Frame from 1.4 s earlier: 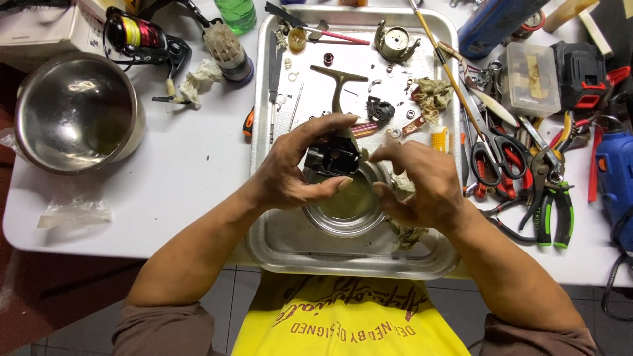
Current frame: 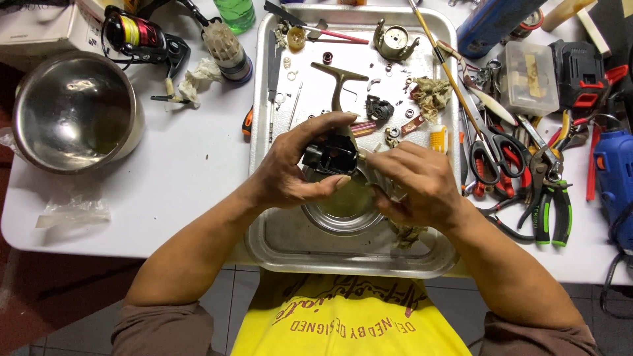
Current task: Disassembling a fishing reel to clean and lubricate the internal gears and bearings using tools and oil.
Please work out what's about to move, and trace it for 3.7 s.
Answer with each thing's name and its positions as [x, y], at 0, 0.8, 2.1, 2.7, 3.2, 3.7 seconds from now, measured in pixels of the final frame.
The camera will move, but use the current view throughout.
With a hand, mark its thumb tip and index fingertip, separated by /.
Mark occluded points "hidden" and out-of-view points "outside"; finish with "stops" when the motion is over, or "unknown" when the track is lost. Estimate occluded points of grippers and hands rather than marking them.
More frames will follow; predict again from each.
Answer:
black and olive fishing reel body: [331, 153] [331, 153] [331, 154] [331, 153] [331, 154] [274, 95]
left hand: [346, 181]/[350, 117] [346, 180]/[350, 117] [348, 183]/[349, 119] [347, 182]/[349, 118] [347, 183]/[349, 118] [296, 123]/[274, 65]
right hand: [373, 184]/[372, 153] [373, 186]/[374, 154] [376, 183]/[371, 145] [372, 180]/[364, 153] [371, 180]/[378, 139] [412, 141]/[406, 124]

